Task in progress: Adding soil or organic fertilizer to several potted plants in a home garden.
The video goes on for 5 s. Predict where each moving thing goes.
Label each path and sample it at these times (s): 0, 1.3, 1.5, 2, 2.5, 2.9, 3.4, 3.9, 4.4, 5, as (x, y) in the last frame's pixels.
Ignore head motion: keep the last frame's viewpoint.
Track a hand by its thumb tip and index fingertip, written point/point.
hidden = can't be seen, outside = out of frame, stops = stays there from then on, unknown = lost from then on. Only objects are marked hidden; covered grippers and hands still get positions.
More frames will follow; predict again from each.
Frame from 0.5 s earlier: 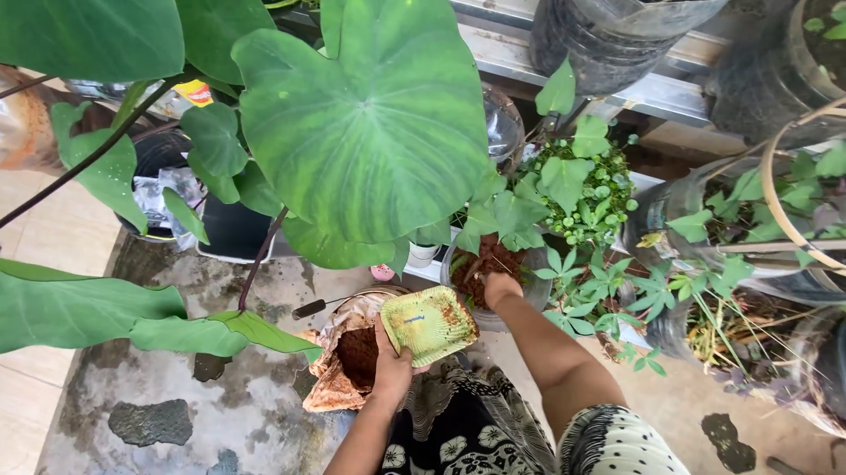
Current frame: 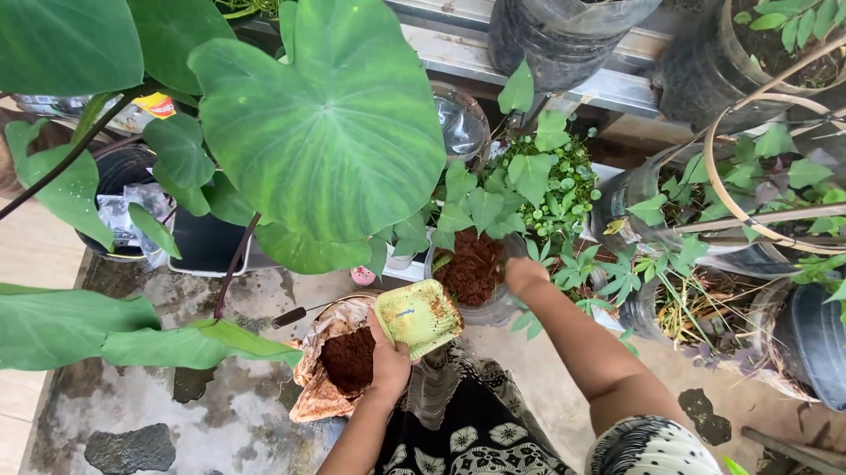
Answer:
green plastic tray: (419, 318) (384, 323) (382, 323) (387, 321) (381, 321) (397, 324) (416, 327) (395, 337) (362, 365) (298, 431)
soil-covered garden trowel: (500, 269) (474, 278) (470, 279) (465, 257) (452, 253) (486, 245) (501, 269) (505, 274) (516, 302) (506, 395)
left hand: (400, 342)/(365, 311) (364, 358)/(331, 330) (363, 358)/(330, 330) (365, 352)/(334, 327) (360, 356)/(329, 331) (372, 356)/(344, 325) (394, 356)/(362, 324) (372, 372)/(338, 338) (330, 401)/(311, 367) (257, 466)/(252, 434)
right hand: (515, 271)/(514, 273) (466, 300)/(465, 299) (476, 285)/(482, 279) (464, 266)/(474, 273) (456, 261)/(469, 265) (496, 254)/(504, 249) (505, 281)/(503, 281) (520, 303)/(522, 292) (536, 324)/(535, 327) (542, 432)/(527, 443)

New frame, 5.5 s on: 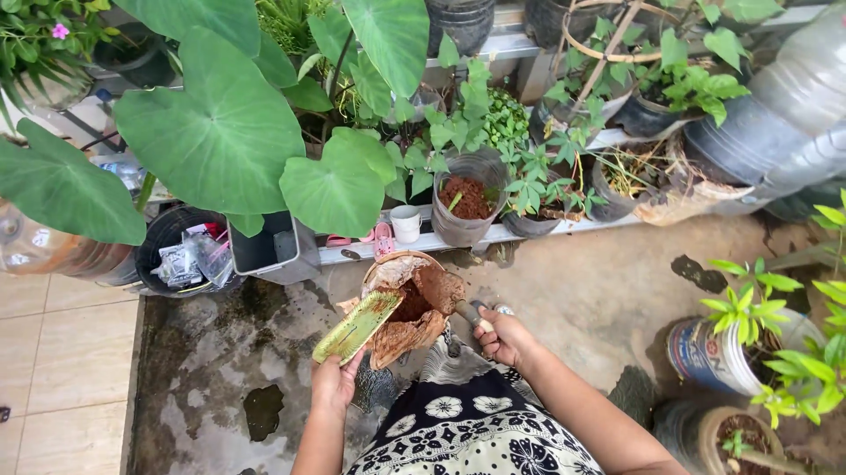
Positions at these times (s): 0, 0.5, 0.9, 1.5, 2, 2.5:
soil-covered garden trowel: (451, 296) (464, 301) (450, 288) (451, 284) (436, 278) (435, 280)
left hand: (338, 347)/(337, 334) (336, 358)/(310, 360) (341, 347)/(326, 339) (352, 345)/(328, 346) (359, 337)/(327, 336) (356, 331)/(323, 331)
right hand: (481, 307)/(475, 317) (494, 312)/(490, 321) (479, 298)/(475, 306) (473, 293)/(474, 299) (448, 292)/(449, 292) (435, 288)/(440, 292)

